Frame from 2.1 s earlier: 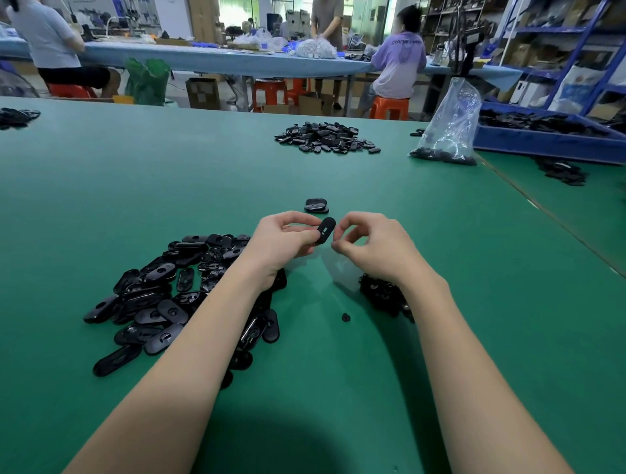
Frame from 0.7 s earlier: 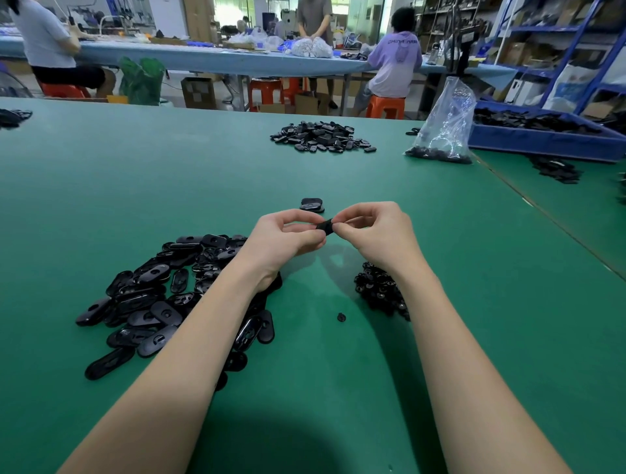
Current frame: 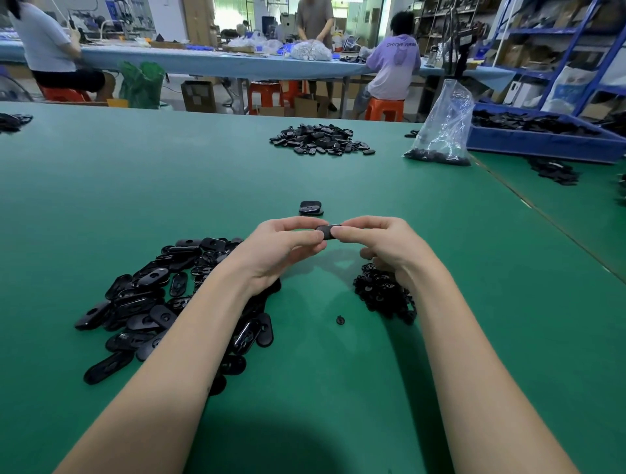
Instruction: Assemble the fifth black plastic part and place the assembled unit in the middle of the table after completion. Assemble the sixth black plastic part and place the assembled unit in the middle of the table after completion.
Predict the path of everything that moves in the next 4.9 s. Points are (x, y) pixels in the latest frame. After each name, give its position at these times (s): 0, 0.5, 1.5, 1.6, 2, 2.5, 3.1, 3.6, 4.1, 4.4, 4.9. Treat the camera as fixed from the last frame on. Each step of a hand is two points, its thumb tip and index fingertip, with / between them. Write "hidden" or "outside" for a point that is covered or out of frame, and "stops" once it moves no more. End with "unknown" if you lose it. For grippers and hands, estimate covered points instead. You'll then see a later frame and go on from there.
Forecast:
black oval plastic shell: (327, 232) (324, 233) (321, 222) (316, 203) (311, 206) (305, 210) (305, 210) (305, 210) (305, 210) (305, 210) hidden
black oval plastic shell: hidden hidden hidden hidden hidden hidden (295, 263) (321, 248) (317, 246) (315, 257) (311, 239)
left hand: (321, 239)/(325, 228) (325, 243)/(324, 234) (316, 225)/(317, 216) (313, 207)/(311, 200) (310, 205)/(304, 202) (307, 207)/(305, 221) (310, 217)/(311, 226) (330, 251)/(329, 245) (312, 241)/(321, 240) (315, 254)/(326, 244) (307, 240)/(321, 225)
right hand: (328, 227)/(337, 226) (328, 238)/(337, 237) (341, 227)/(344, 230) (342, 229)/(343, 233) (337, 235)/(336, 239) (294, 265)/(293, 264) (306, 258)/(309, 256) (339, 252)/(341, 246) (370, 257)/(365, 256) (362, 262)/(362, 260) (360, 259)/(359, 259)

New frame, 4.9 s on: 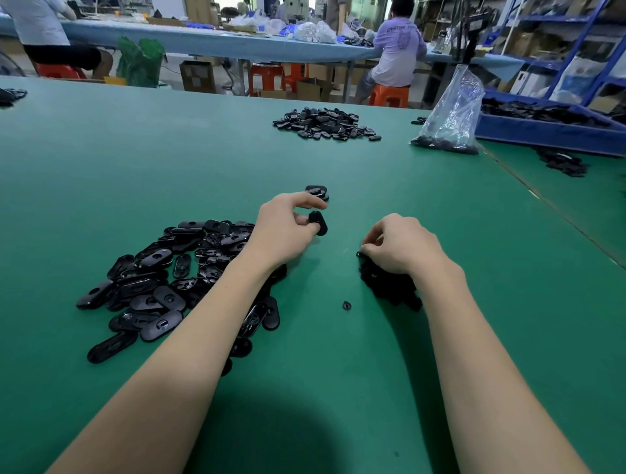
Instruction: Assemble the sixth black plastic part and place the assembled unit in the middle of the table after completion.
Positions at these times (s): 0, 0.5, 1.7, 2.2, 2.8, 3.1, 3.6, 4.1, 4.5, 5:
black oval plastic shell: (318, 223) (324, 222) (333, 217) (333, 217) (335, 220) (334, 216) (326, 224) stops
left hand: (313, 224)/(328, 209) (323, 219)/(327, 208) (332, 223)/(337, 203) (333, 223)/(337, 203) (338, 224)/(343, 210) (333, 222)/(337, 204) (324, 230)/(325, 217) (327, 234)/(328, 225) stops
right hand: (366, 245)/(365, 245) (346, 221)/(343, 219) (338, 218)/(344, 215) (336, 219)/(343, 218) (338, 221)/(345, 218) (337, 212)/(346, 215) (333, 225)/(336, 225) (331, 230)/(336, 231) stops

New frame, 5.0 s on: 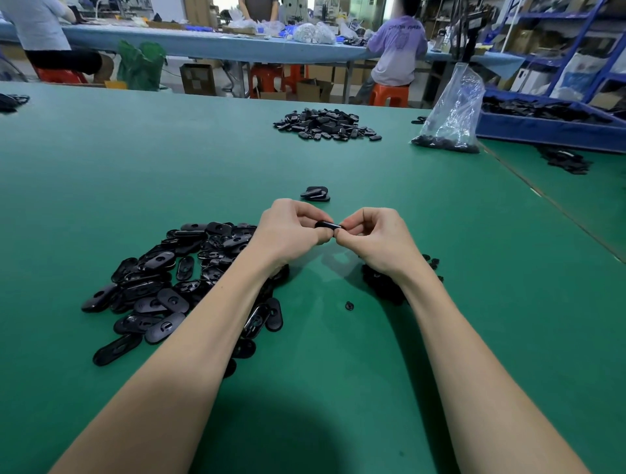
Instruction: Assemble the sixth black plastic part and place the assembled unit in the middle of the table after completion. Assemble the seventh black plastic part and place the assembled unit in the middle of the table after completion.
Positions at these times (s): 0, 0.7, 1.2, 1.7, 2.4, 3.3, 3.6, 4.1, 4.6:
black oval plastic shell: (329, 226) (327, 219) (330, 221) (328, 221) (327, 213) (313, 191) stops
black oval plastic shell: hidden hidden hidden hidden hidden hidden hidden (312, 232) (327, 224)
left hand: (330, 232)/(331, 225) (323, 229)/(329, 211) (326, 230)/(331, 214) (325, 235)/(329, 221) (325, 222)/(330, 208) (311, 183)/(305, 184) (295, 201)/(296, 206) (314, 208)/(315, 212) (332, 220)/(334, 218)
right hand: (336, 233)/(342, 232) (335, 218)/(340, 217) (334, 225)/(334, 225) (332, 227)/(340, 228) (334, 217)/(340, 217) (338, 227)/(338, 233) (281, 261)/(286, 251) (318, 232)/(326, 226) (347, 225)/(346, 223)

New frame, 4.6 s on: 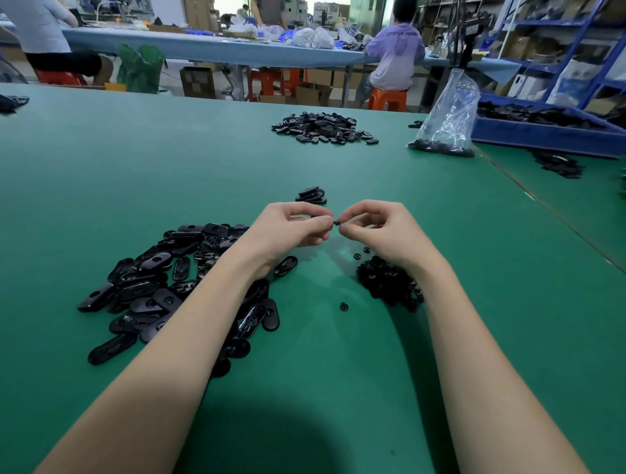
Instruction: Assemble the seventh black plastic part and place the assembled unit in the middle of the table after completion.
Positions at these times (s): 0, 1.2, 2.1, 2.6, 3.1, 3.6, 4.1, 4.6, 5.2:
black oval plastic shell: (324, 226) (322, 222) (329, 226) (322, 229) (318, 230) (319, 231) (318, 201) (313, 194) (302, 196)
left hand: (328, 222)/(330, 220) (313, 234)/(326, 219) (326, 234)/(334, 216) (324, 237)/(327, 225) (320, 235)/(322, 227) (322, 233)/(322, 228) (317, 207)/(316, 195) (308, 196)/(308, 187) (292, 223)/(303, 224)
right hand: (343, 227)/(342, 225) (345, 227)/(345, 228) (333, 229)/(338, 228) (325, 229)/(336, 233) (323, 235)/(330, 235) (326, 236)/(333, 236) (345, 228)/(347, 228) (340, 235)/(341, 239) (290, 263)/(279, 255)

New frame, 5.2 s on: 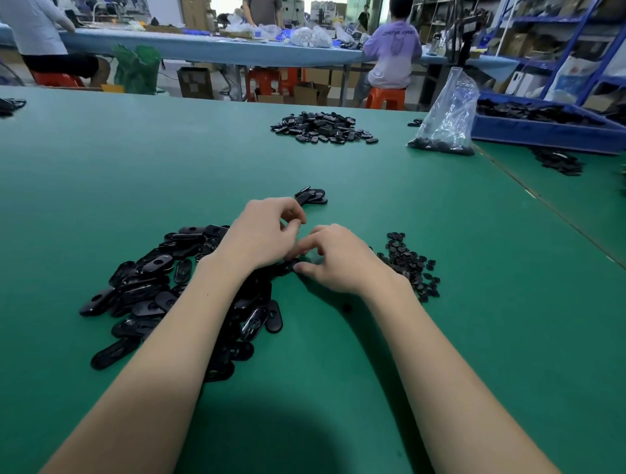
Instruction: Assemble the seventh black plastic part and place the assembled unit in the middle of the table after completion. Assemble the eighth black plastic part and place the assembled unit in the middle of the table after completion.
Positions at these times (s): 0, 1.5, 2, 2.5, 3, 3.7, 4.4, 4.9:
black oval plastic shell: (291, 264) (321, 231) (318, 227) (324, 222) (329, 219) (331, 217) (330, 221) (323, 226)
left hand: (294, 223)/(305, 224) (319, 226)/(327, 218) (308, 222)/(315, 213) (315, 221)/(319, 212) (325, 222)/(326, 212) (324, 223)/(324, 210) (320, 224)/(327, 213) (318, 233)/(323, 226)
right hand: (292, 263)/(282, 255) (374, 244)/(368, 243) (334, 225)/(330, 225) (330, 223)/(333, 223) (330, 221)/(337, 219) (334, 217)/(340, 221) (330, 219)/(340, 218) (327, 228)/(333, 229)

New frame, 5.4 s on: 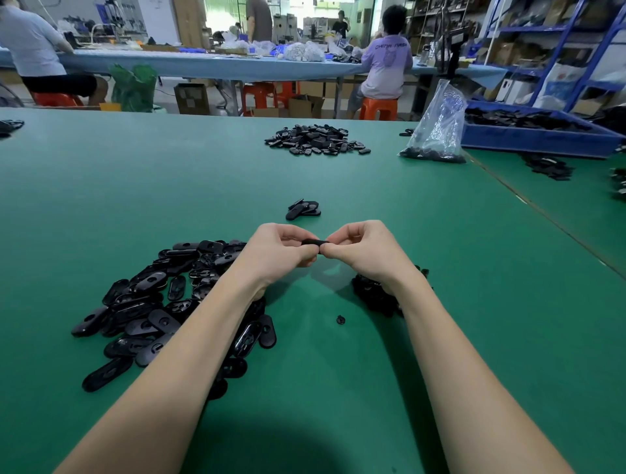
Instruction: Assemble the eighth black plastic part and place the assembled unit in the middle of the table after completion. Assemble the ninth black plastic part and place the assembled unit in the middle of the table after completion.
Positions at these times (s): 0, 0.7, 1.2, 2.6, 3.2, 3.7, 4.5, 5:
black oval plastic shell: (315, 242) (315, 226) (305, 206) (300, 207) stops
black oval plastic shell: hidden hidden hidden (272, 256) (290, 243) (313, 252) (322, 252) (323, 246)
left hand: (315, 251)/(318, 247) (312, 229)/(313, 217) (306, 200)/(301, 195) (284, 264)/(290, 259) (299, 248)/(302, 240) (326, 250)/(335, 250) (309, 249)/(324, 242) (313, 249)/(318, 239)
right hand: (320, 248)/(327, 251) (334, 244)/(335, 237) (333, 252)/(328, 252) (294, 265)/(292, 260) (294, 262)/(298, 243) (358, 262)/(353, 266) (345, 251)/(348, 257) (338, 246)/(337, 245)

